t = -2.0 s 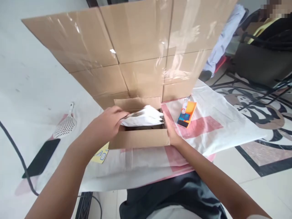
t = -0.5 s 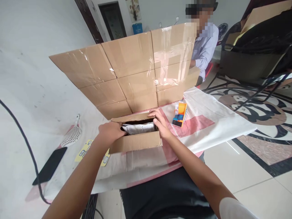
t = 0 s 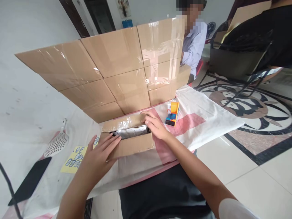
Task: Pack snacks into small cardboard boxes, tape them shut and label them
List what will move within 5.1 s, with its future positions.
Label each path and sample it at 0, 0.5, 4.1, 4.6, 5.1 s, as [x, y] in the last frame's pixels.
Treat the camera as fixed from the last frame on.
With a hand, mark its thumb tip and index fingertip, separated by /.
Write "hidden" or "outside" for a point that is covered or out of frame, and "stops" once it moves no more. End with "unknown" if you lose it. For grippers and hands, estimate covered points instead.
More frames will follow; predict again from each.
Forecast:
small cardboard box: [129, 137] [132, 136] [131, 123] stops
orange and blue tape dispenser: [172, 114] [172, 114] [176, 122] [177, 121] [183, 121]
clear tape roll: [169, 108] [169, 108] [172, 113] [171, 117] [179, 112]
left hand: [119, 152]/[121, 136] [124, 124]/[129, 117] [178, 137]/[175, 131] [174, 131]/[173, 132] [181, 135]/[178, 134]
right hand: [146, 121]/[143, 125] [187, 114]/[185, 110] [179, 121]/[179, 123] [181, 124]/[181, 128] [187, 116]/[189, 123]

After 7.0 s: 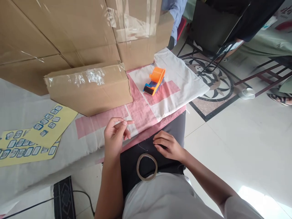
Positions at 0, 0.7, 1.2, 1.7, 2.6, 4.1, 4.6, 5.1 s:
small cardboard box: [89, 89] [89, 89] [89, 89] [89, 89] [101, 87] [91, 88] stops
clear tape roll: [147, 167] [147, 167] [147, 167] [147, 167] [147, 167] [145, 164] [158, 125] [156, 114]
strip of clear tape: [128, 122] [143, 129] [152, 124] [156, 127] [111, 68] hidden hidden hidden
left hand: [127, 121]/[124, 123] [140, 124]/[138, 126] [152, 129]/[148, 123] [158, 130]/[154, 126] [103, 94]/[91, 72] [109, 160]/[108, 157] [136, 148]/[128, 134] [145, 131]/[146, 132]
right hand: [156, 146]/[153, 146] [151, 132]/[150, 132] [156, 125]/[158, 122] [160, 122]/[160, 125] [117, 72]/[116, 75] [156, 169]/[148, 169] [169, 129]/[167, 135] [169, 111]/[164, 118]

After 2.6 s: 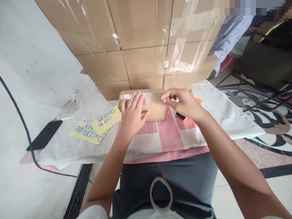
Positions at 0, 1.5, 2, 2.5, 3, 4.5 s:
small cardboard box: [145, 105] [138, 104] stops
clear tape roll: [161, 195] [159, 192] [186, 153] [187, 142] [193, 135] [190, 108]
left hand: [146, 112]/[145, 96] [132, 167]/[133, 163] [160, 167]/[158, 150] [172, 154]/[173, 155] [174, 152]/[170, 157] [170, 121]/[172, 128]
right hand: [163, 101]/[162, 102] [172, 205]/[162, 200] [201, 162]/[195, 168] [203, 144]/[196, 149] [208, 127]/[202, 136] [197, 103]/[193, 101]

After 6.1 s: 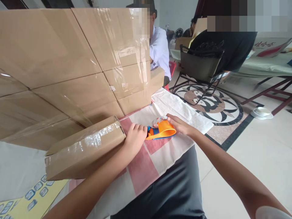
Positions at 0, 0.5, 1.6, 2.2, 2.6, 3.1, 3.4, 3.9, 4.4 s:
orange and blue tape dispenser: [161, 130] [162, 133] [166, 148] [166, 148] [166, 148] [169, 150] [166, 140] [157, 139] [157, 139]
clear tape roll: [160, 121] [164, 124] [174, 150] [173, 160] [171, 187] [209, 185] [183, 156] [171, 150] [163, 141]
left hand: [139, 131]/[142, 133] [142, 132]/[144, 134] [147, 153]/[145, 158] [145, 172]/[147, 174] [134, 205]/[137, 201] [163, 145]/[164, 142] [156, 136]/[157, 135] [151, 134]/[150, 133] [151, 131]/[151, 132]
right hand: [166, 117]/[169, 123] [172, 126]/[165, 121] [180, 161]/[178, 155] [180, 161]/[179, 159] [180, 184]/[179, 183] [211, 184]/[212, 178] [192, 157]/[190, 151] [176, 152]/[175, 145] [167, 156]/[165, 135]

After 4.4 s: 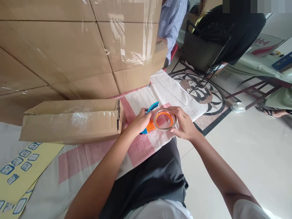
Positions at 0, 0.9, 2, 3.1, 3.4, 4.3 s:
orange and blue tape dispenser: [156, 120] [157, 120] [156, 122] [169, 133] [173, 136] [165, 136]
clear tape roll: [165, 120] [163, 122] [164, 127] [181, 136] [181, 138] [167, 133]
left hand: [151, 111]/[150, 113] [151, 112]/[148, 118] [149, 112]/[152, 114] [159, 137]/[160, 142] [171, 146]/[171, 142] [157, 137]/[160, 134]
right hand: [169, 133]/[167, 114] [167, 131]/[162, 114] [164, 135]/[167, 110] [187, 140]/[183, 119] [193, 132]/[181, 124] [165, 136]/[160, 129]

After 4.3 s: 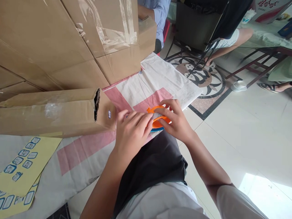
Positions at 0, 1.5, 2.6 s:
orange and blue tape dispenser: [158, 119] [151, 121] [156, 121]
clear tape roll: [160, 116] [153, 125] [161, 127]
left hand: [149, 121]/[152, 117] [143, 130]/[142, 133] [150, 127]/[150, 132]
right hand: [158, 119]/[152, 112] [157, 128]/[158, 125] [161, 131]/[161, 127]

